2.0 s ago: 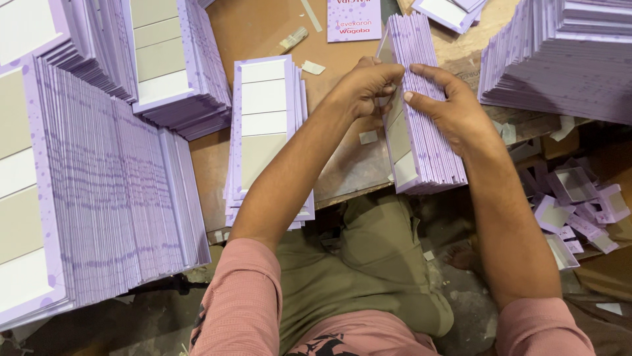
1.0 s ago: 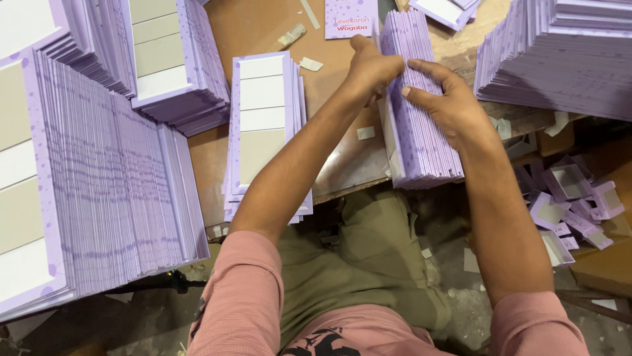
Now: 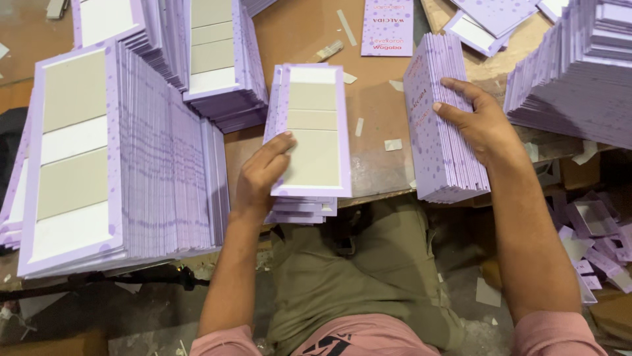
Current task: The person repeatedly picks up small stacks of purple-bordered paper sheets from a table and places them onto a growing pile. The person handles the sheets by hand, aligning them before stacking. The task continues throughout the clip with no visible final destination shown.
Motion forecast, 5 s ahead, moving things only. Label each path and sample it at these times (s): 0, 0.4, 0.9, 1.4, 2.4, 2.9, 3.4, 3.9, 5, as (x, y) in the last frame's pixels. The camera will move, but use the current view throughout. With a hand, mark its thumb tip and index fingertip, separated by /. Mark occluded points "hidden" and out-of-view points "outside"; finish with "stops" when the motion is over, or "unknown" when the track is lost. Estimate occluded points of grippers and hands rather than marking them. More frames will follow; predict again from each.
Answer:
purple-bordered sheet: (423, 119) (424, 118) (429, 121) (427, 122) (334, 104) (303, 125) stops
left hand: (288, 150)/(287, 159) (268, 167)/(281, 156) (430, 88)/(426, 77) (432, 83)/(424, 73) (317, 59)/(318, 44) (382, 84)/(378, 63) (434, 89)/(421, 81) (430, 89)/(422, 94) (428, 95)/(425, 98)

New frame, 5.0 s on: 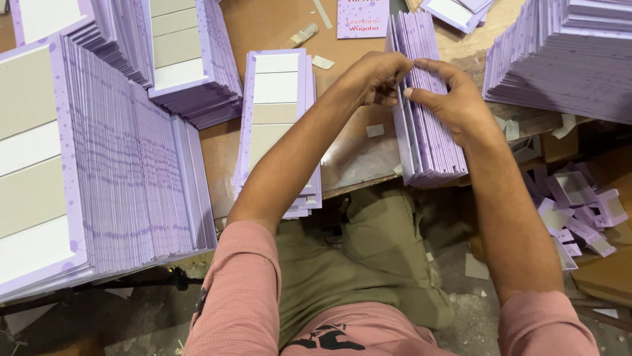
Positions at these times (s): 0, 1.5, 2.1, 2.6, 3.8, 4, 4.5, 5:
bundle of purple sheets: (430, 101) (429, 97) (426, 100) (424, 100) (428, 102) (431, 94) (431, 81) (424, 87)
purple-bordered sheet: (401, 107) (272, 118) (272, 118) hidden hidden hidden hidden hidden
purple-bordered sheet: hidden (396, 105) (350, 31) (273, 122) (279, 121) (279, 121) hidden hidden
purple-bordered sheet: hidden hidden (404, 103) (401, 103) (387, 109) (385, 115) (274, 98) (265, 112)
left hand: (403, 75)/(400, 78) (365, 76)/(390, 58) (305, 22)/(303, 25) (262, 121)/(243, 98) (391, 94)/(360, 70) (397, 109)/(364, 79) (262, 100)/(242, 64) (396, 120)/(385, 92)
right hand: (408, 93)/(414, 64) (406, 95)/(416, 63) (412, 94)/(419, 67) (417, 84)/(415, 64) (406, 97)/(416, 70) (403, 104)/(415, 67) (412, 87)/(422, 59) (413, 83)/(412, 65)

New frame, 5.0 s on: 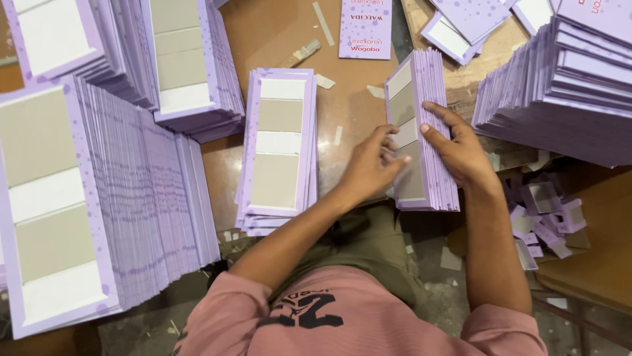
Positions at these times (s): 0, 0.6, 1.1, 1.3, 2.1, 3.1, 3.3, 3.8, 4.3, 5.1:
bundle of purple sheets: (432, 131) (427, 129) (429, 132) (430, 131) (428, 136) (403, 128) (401, 128) (389, 131) (394, 129) (395, 127)
purple-bordered sheet: (405, 133) (402, 129) (328, 83) (276, 136) (270, 144) (270, 144) (270, 144) (270, 144) (270, 144) hidden
purple-bordered sheet: hidden hidden (405, 133) (405, 133) (403, 140) (383, 130) (381, 131) (374, 131) (361, 133) (271, 141)
left hand: (403, 161)/(394, 131) (418, 160)/(396, 132) (341, 150)/(322, 106) (299, 152)/(279, 123) (420, 126)/(408, 114) (389, 115)/(380, 109) (386, 113)/(377, 106) (387, 108)/(366, 90) (367, 132)/(347, 103) (347, 130)/(338, 112)
right hand: (421, 128)/(422, 105) (419, 127)/(420, 107) (420, 129)/(422, 108) (421, 128)/(422, 107) (423, 133)/(429, 107) (395, 132)/(405, 99) (392, 132)/(402, 99) (383, 131)/(390, 99) (385, 127)/(395, 95) (383, 130)/(397, 97)

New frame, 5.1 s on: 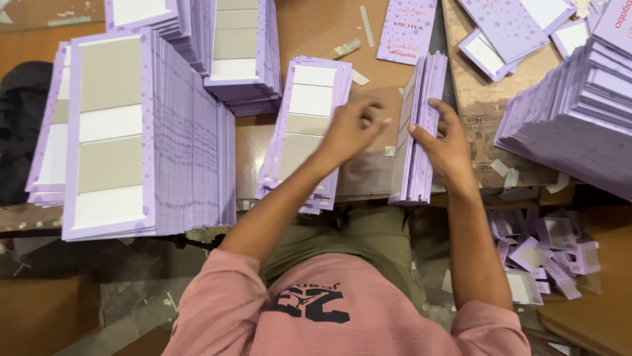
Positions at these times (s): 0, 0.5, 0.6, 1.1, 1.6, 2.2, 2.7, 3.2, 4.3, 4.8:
bundle of purple sheets: (424, 129) (423, 129) (423, 130) (414, 152) (422, 128) (426, 128) stops
purple-bordered sheet: (405, 131) (405, 131) (406, 132) (398, 104) (303, 127) (299, 127) (299, 127) (299, 127) hidden hidden
purple-bordered sheet: hidden hidden hidden hidden (407, 131) (408, 130) (407, 131) (384, 136) (306, 121) (308, 123)
left hand: (381, 121)/(376, 104) (410, 116)/(405, 100) (409, 114)/(402, 99) (399, 132)/(395, 98) (357, 128)/(347, 104) (415, 111)/(406, 89) (417, 107)/(400, 84) (386, 114)/(385, 83) (293, 105)/(284, 92) (416, 121)/(404, 101)

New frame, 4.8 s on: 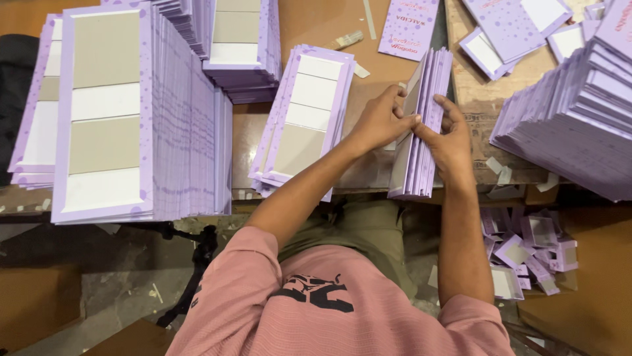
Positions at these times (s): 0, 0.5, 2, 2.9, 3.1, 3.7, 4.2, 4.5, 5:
purple-bordered sheet: (407, 125) (403, 124) (299, 119) stops
purple-bordered sheet: hidden hidden (413, 133) (413, 129) (414, 128) (408, 128) (413, 128) (411, 128) (387, 134)
left hand: (415, 117)/(404, 96) (409, 109)/(402, 92) (328, 97)/(326, 91) (420, 106)/(407, 86) (423, 106)/(411, 85) (413, 109)/(402, 93) (422, 102)/(407, 87) (421, 103)/(405, 90) (385, 108)/(375, 87)

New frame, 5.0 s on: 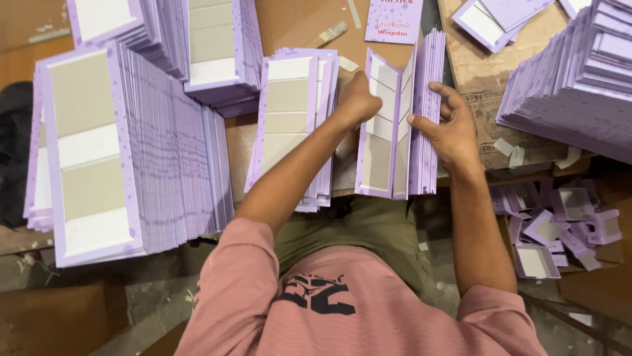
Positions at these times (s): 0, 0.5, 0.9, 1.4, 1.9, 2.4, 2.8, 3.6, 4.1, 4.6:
purple-bordered sheet: (379, 124) (292, 112) (287, 119) (287, 119) hidden hidden hidden hidden hidden hidden
purple-bordered sheet: (404, 124) (404, 119) (404, 120) (358, 102) (295, 128) (296, 123) (296, 123) (296, 123) (296, 123) hidden
purple-bordered sheet: hidden hidden hidden (407, 120) (403, 119) (403, 117) (401, 117) (384, 114) (314, 70) (295, 101)
left hand: (375, 95)/(363, 73) (276, 85)/(257, 52) (387, 100)/(387, 81) (368, 85)/(348, 41) (335, 98)/(332, 76) (415, 91)/(405, 73) (413, 91)/(398, 71) (371, 84)/(367, 60) (294, 45)/outside (350, 141)/(331, 132)
right hand: (411, 117)/(428, 83) (413, 118)/(432, 84) (413, 117)/(436, 82) (408, 117)/(432, 83) (413, 107)/(422, 83) (416, 103)/(430, 76) (415, 102)/(432, 77) (421, 103)/(438, 80) stops

